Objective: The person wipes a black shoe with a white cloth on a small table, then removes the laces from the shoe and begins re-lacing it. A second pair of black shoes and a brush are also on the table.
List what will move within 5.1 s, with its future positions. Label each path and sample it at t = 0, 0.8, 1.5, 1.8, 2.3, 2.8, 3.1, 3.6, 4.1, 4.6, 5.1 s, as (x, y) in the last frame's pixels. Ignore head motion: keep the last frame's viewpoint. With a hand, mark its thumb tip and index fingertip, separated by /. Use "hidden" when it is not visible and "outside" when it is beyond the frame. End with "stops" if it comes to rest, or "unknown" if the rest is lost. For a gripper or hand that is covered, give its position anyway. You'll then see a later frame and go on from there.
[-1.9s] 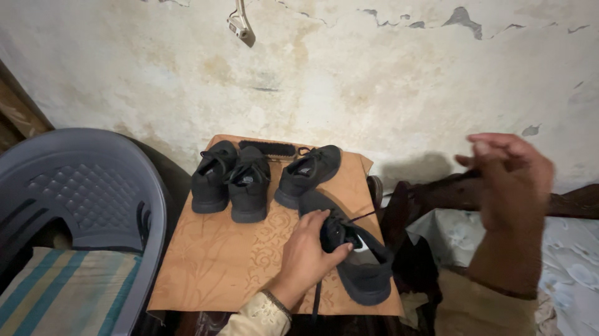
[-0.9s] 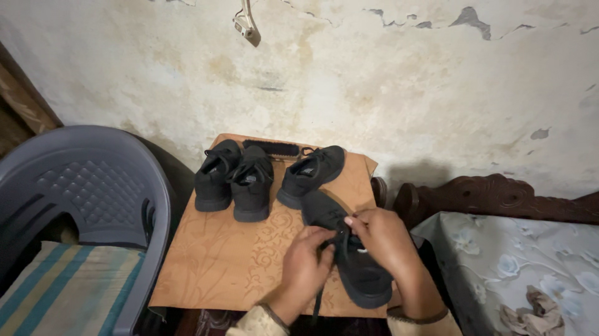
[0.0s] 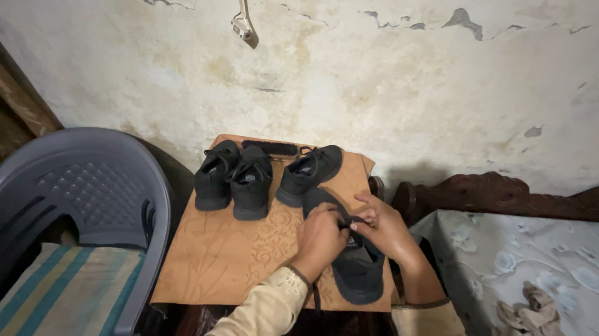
left hand: (344, 230)/(341, 226) (349, 219)/(338, 220) (353, 222)/(339, 213) (338, 220)/(334, 218) (340, 217)/(337, 217) (345, 223)/(338, 207) (344, 224)/(335, 210) (343, 221)/(341, 217) (332, 214)/(331, 199) (339, 228)/(337, 217) (335, 223)/(333, 220)
right hand: (355, 224)/(358, 199) (354, 220)/(353, 209) stops

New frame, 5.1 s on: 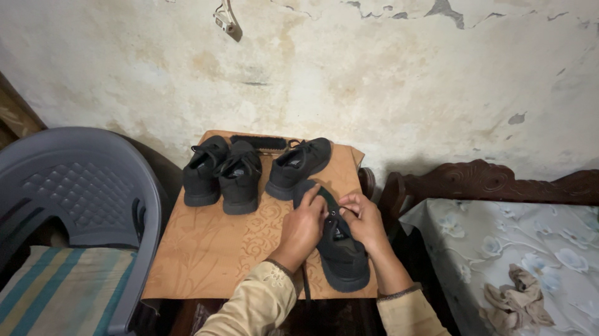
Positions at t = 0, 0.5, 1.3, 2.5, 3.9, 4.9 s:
black shoelace: (333, 211) (333, 212) (334, 211) (332, 212) (321, 211) (339, 206)
left hand: (323, 214)/(320, 211) (327, 218)/(323, 205) (330, 219)/(323, 209) (322, 210)/(318, 207) (301, 208)/(302, 191) (333, 229)/(313, 208)
right hand: (341, 210)/(341, 201) (342, 210)/(342, 200) (342, 210)/(342, 201) (341, 209)/(340, 201) (342, 208)/(342, 199) (473, 168)/(464, 176)

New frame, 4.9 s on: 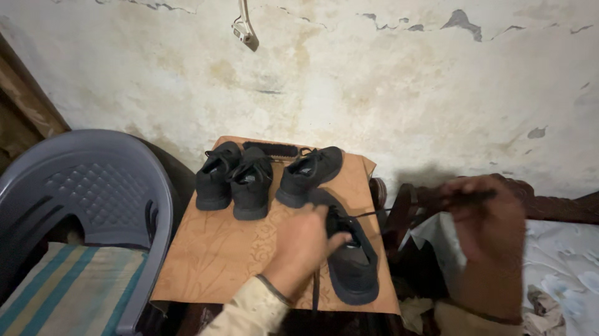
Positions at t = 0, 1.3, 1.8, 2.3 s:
black sneaker: (346, 248) (306, 245) stops
black shoelace: (350, 217) (310, 219) stops
left hand: (343, 240)/(324, 217) (305, 217)/(309, 213) (312, 220)/(308, 214) (312, 219)/(310, 213)
right hand: (488, 186)/(477, 194) (320, 217)/(319, 212) (327, 215)/(327, 213) (323, 211)/(324, 212)

